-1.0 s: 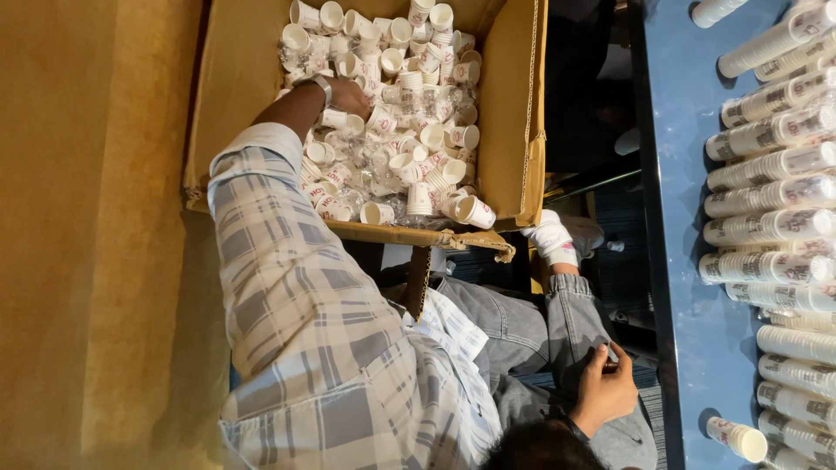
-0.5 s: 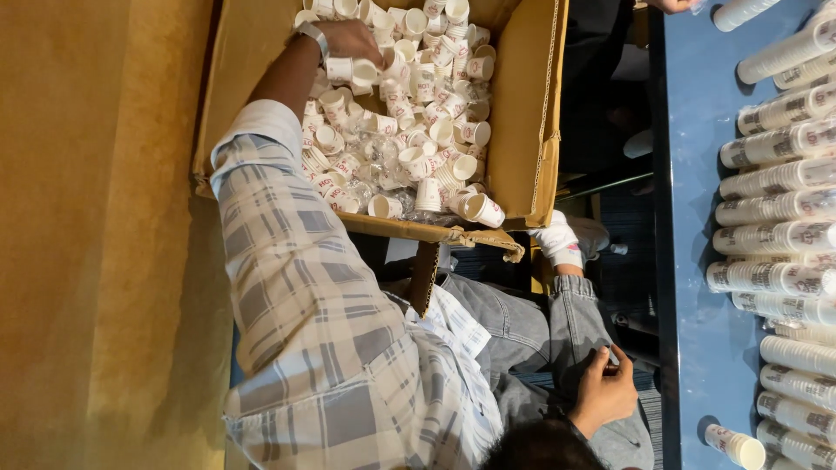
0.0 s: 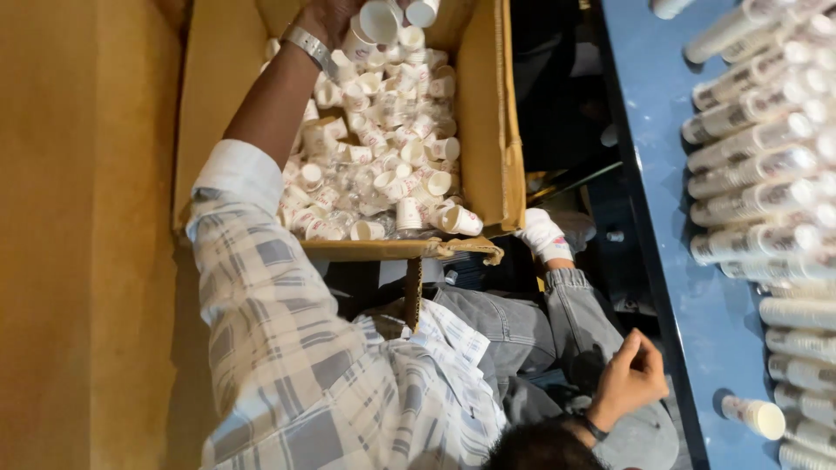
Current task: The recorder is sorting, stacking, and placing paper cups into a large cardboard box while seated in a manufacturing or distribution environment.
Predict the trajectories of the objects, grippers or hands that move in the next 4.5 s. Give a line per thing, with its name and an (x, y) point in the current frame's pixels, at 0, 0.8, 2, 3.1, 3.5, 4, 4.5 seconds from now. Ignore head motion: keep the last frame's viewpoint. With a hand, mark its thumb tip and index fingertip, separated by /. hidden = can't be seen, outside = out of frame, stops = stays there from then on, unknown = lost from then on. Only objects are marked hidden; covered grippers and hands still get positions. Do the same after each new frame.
bunch of white paper cups: (381, 23) (760, 344) (751, 320) (748, 320) (749, 318) (752, 318) (772, 316)
white paper cup with red print: hidden outside (791, 401) (790, 409) stops
left hand: (416, 5)/(429, 13) (790, 359)/(773, 364) (786, 315)/(771, 328) (773, 316)/(763, 326) (772, 313)/(758, 324) (762, 315)/(766, 318) (768, 313)/(771, 307)
right hand: (630, 332)/(633, 331) (811, 460)/(814, 460) (744, 387)/(763, 383) (739, 351)/(754, 348) (750, 350)/(757, 349) (752, 340)/(749, 339) (746, 338)/(742, 338)

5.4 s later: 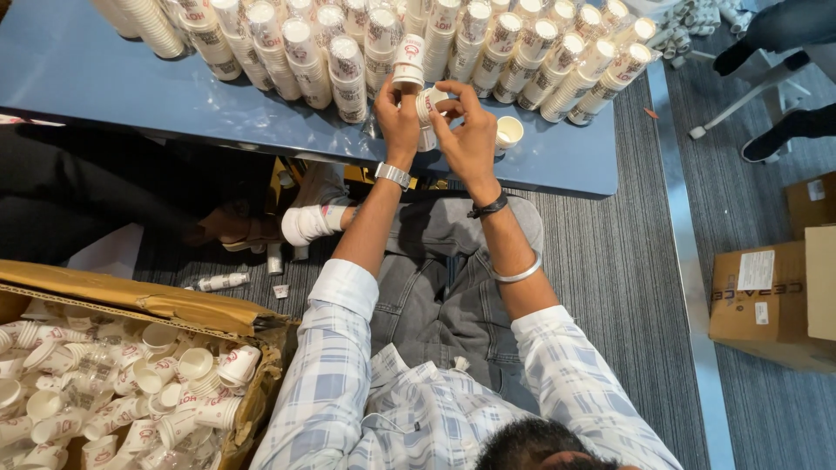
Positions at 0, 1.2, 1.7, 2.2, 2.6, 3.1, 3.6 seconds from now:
bunch of white paper cups: (418, 89) (438, 142) (432, 131) (434, 144) (430, 150) (431, 142) (424, 156)
white paper cup with red print: hidden (468, 114) (530, 107) hidden hidden hidden hidden
white paper cup with red print: hidden hidden hidden (461, 122) (480, 129) (518, 111) (519, 119)
left hand: (410, 82)/(410, 73) (458, 119)/(471, 122) (448, 112)/(455, 117) (451, 125)/(457, 132) (452, 130)/(456, 142) (446, 118)/(449, 131) (452, 122)/(453, 140)
right hand: (434, 112)/(442, 84) (473, 138)/(471, 98) (519, 118)/(540, 89) (466, 149)/(483, 105) (460, 145)/(475, 105) (509, 126)/(525, 110) (452, 150)/(462, 106)

